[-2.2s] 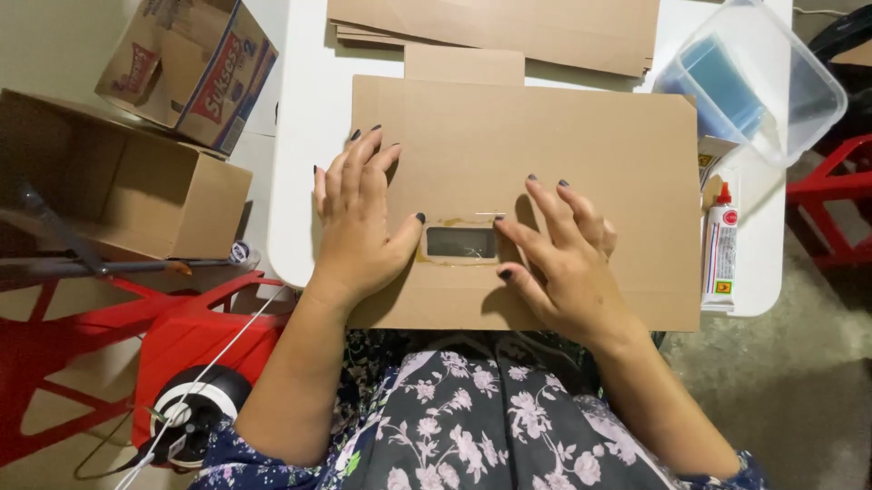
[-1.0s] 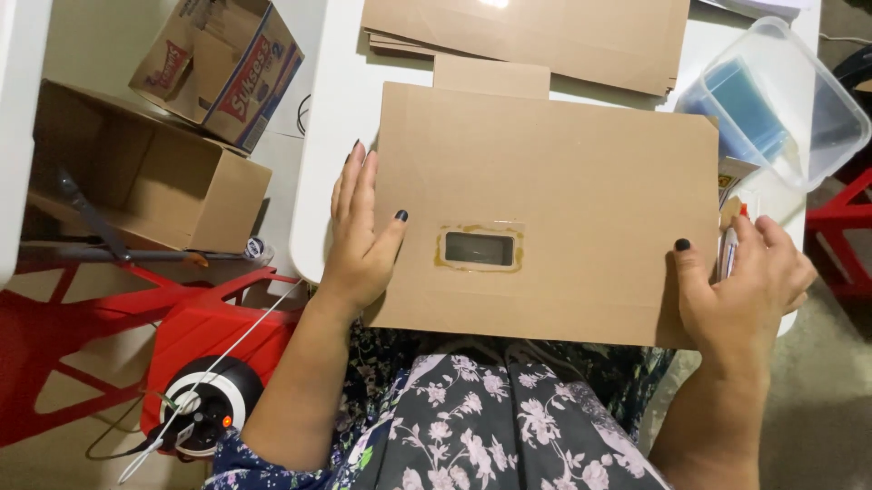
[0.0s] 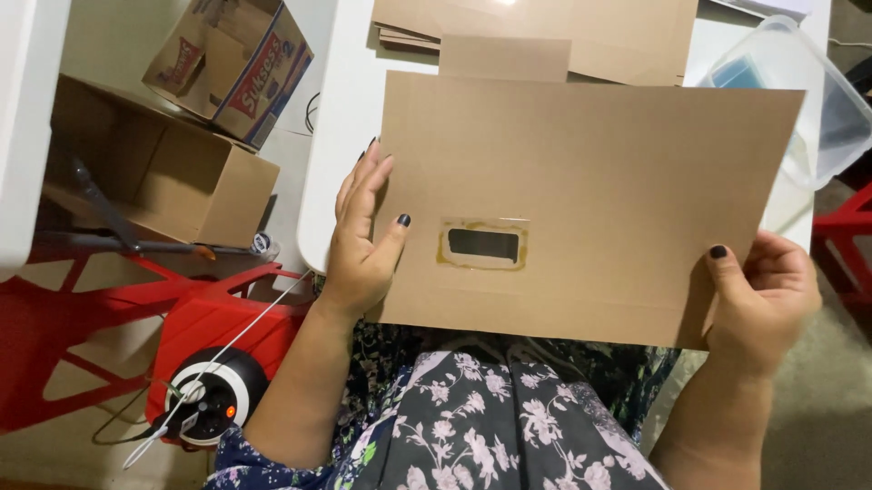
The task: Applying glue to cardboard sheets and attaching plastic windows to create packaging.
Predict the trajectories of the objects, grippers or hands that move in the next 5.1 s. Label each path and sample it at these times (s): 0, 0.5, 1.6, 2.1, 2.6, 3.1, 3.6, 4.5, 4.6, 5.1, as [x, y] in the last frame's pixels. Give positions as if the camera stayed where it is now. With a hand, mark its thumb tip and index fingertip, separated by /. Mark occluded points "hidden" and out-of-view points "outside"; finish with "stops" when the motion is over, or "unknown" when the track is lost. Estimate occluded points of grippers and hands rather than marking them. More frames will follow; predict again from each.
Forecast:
brown cardboard sheet with plastic window: [565, 211] [577, 192] [545, 208] stops
left hand: [398, 221]/[393, 161] [409, 214]/[372, 154] [413, 222]/[379, 161] stops
right hand: [716, 246]/[749, 233] [760, 235]/[778, 237] [440, 302]/[444, 257] [439, 312]/[445, 258] [438, 301]/[444, 251] [442, 301]/[447, 254] [440, 302]/[444, 259] [500, 305]/[509, 263] [506, 301]/[514, 265] [510, 286]/[522, 236]

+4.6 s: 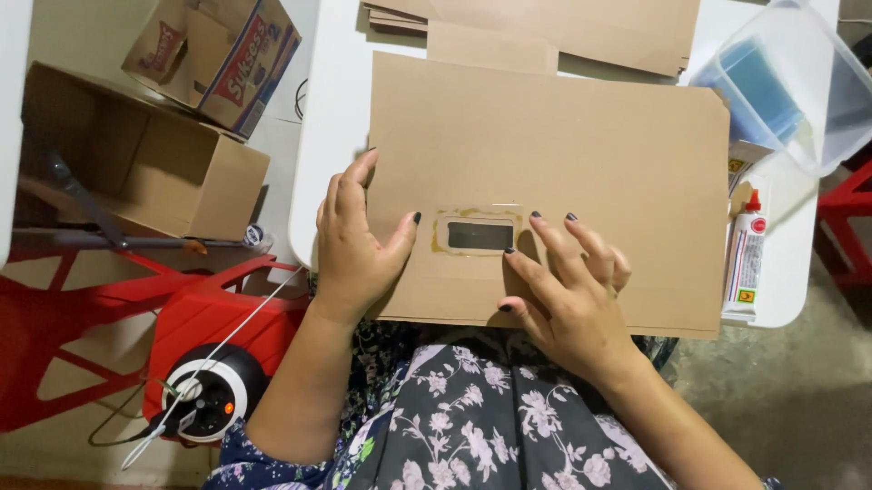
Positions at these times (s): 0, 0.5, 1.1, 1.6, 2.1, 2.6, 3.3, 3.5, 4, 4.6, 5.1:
brown cardboard sheet with plastic window: [545, 196] [545, 196] [544, 187] [559, 189] [567, 184] outside outside [592, 48] stops
Castol glue tube with red nozzle: [745, 259] [745, 259] [745, 259] [745, 259] [745, 259] [745, 259] [745, 259] [745, 259] [745, 259] [809, 278] [724, 246]
left hand: [408, 220]/[373, 157] [408, 219]/[372, 155] [388, 211]/[359, 163] [383, 197]/[361, 149] [406, 255]/[429, 223] [410, 236]/[417, 207] [438, 256]/[441, 204] [440, 255]/[441, 206] [441, 255]/[447, 204] [512, 354]/[502, 252] [485, 338]/[502, 248]
right hand: [504, 297]/[512, 259] [508, 281]/[520, 228] [660, 202]/[662, 192] [740, 233]/[752, 214] [744, 235]/[763, 218] [821, 32]/outside outside [744, 2]/outside [738, 258]/[760, 245] [839, 300]/[841, 279] [713, 262]/[696, 227]

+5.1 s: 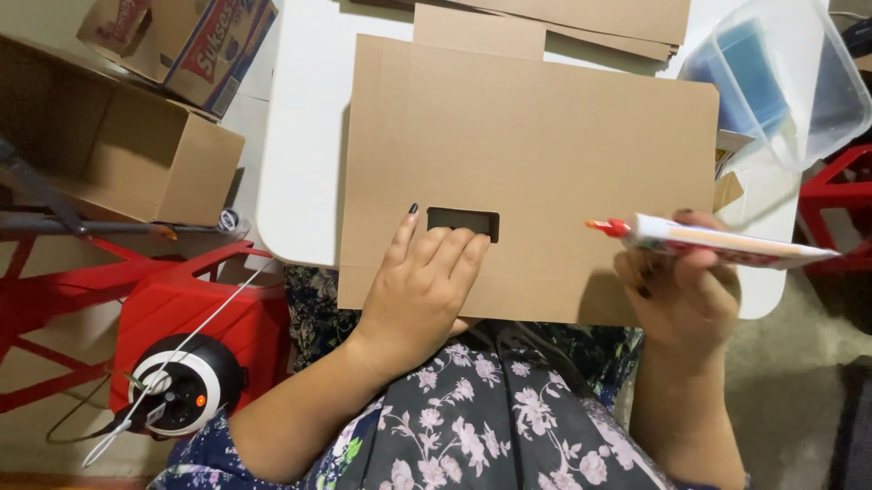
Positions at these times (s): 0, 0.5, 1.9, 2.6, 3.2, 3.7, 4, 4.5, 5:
Castol glue tube with red nozzle: [708, 242] [664, 217] [585, 233] [587, 228] [590, 219] [591, 197] [569, 168] [481, 178] [493, 179]
left hand: [463, 331]/[481, 239] [467, 334]/[483, 228] [463, 258]/[475, 237] [466, 255]/[476, 238] [466, 256]/[476, 237] [471, 342]/[484, 236] [406, 233]/[397, 170] [403, 229]/[400, 178] [404, 231]/[401, 178]
right hand: [696, 258]/[681, 221] [652, 225]/[629, 203] [540, 242]/[545, 223] [545, 236]/[551, 219] [548, 225]/[553, 216] [548, 201]/[551, 193] [523, 184]/[527, 170] [439, 195]/[442, 184] [453, 196]/[458, 192]

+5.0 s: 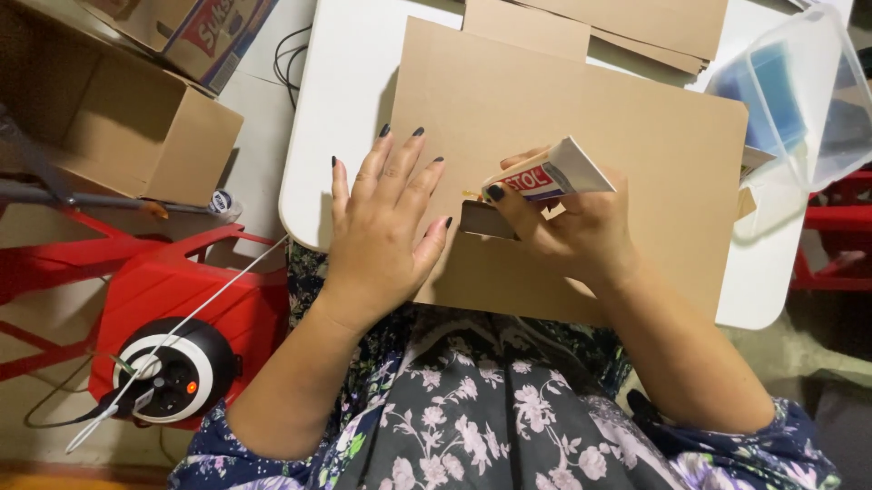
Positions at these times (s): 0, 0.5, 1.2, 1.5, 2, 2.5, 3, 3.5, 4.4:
Castol glue tube with red nozzle: [542, 176] [570, 177] [608, 182] [619, 182] [713, 170] [747, 189] [532, 192] [526, 195] [535, 176]
right hand: [503, 190]/[507, 186] [525, 189]/[527, 185] [569, 194]/[567, 192] [577, 195]/[569, 195] [658, 179]/[660, 164] [717, 201]/[701, 189] [493, 210]/[484, 207] [491, 208]/[482, 195] [497, 188]/[492, 175]

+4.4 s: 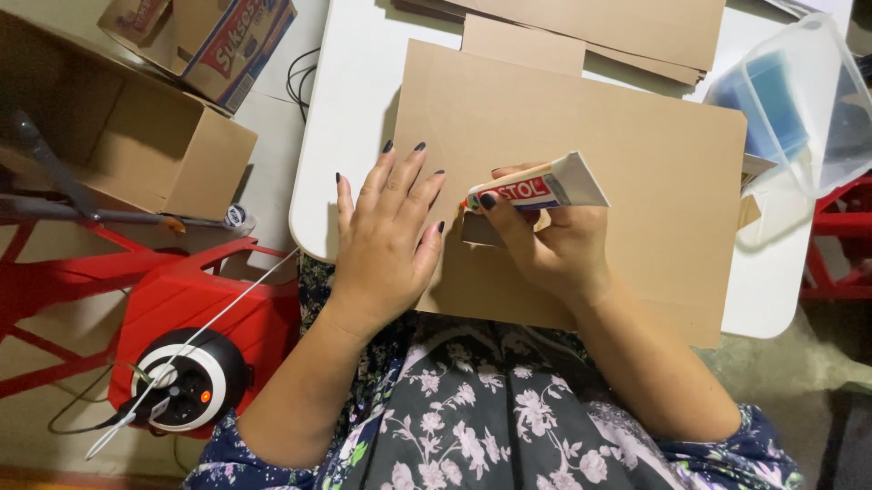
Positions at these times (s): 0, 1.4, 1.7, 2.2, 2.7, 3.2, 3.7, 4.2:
Castol glue tube with red nozzle: [533, 189] [554, 236] [572, 240] [628, 241] [658, 231] [737, 232] outside hidden
right hand: [495, 201]/[492, 189] [506, 244]/[497, 234] [522, 246]/[512, 242] [558, 250]/[551, 254] [575, 242]/[575, 234] [642, 241]/[641, 226] outside outside

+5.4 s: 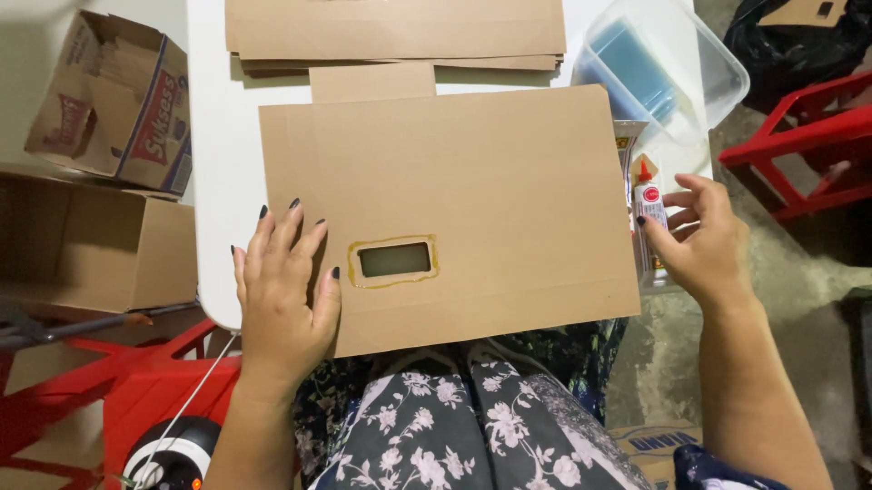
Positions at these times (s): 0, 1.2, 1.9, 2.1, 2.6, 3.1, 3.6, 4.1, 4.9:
Castol glue tube with red nozzle: [651, 218] [627, 247] stops
clear plastic window piece: hidden [661, 55] [472, 248] [432, 222] [384, 242] [396, 243] [386, 265] [380, 270] [385, 263]
clear plastic window piece: hidden hidden hidden [512, 226] [624, 77] hidden hidden hidden hidden
left hand: [329, 275]/[324, 228] [325, 275]/[322, 229] [436, 264]/[433, 231] [401, 239]/[409, 233] [344, 250]/[348, 246] [362, 252]/[365, 247] [347, 265]/[346, 260] [347, 263]/[339, 251] [339, 278]/[326, 242]
right hand: [648, 223]/[677, 183] [674, 57]/[672, 46] [512, 259]/[504, 258] [550, 219]/[534, 211] [626, 82]/[646, 67] [520, 188]/[519, 167] [424, 256]/[414, 243] [414, 257]/[405, 248] [421, 247]/[412, 239]

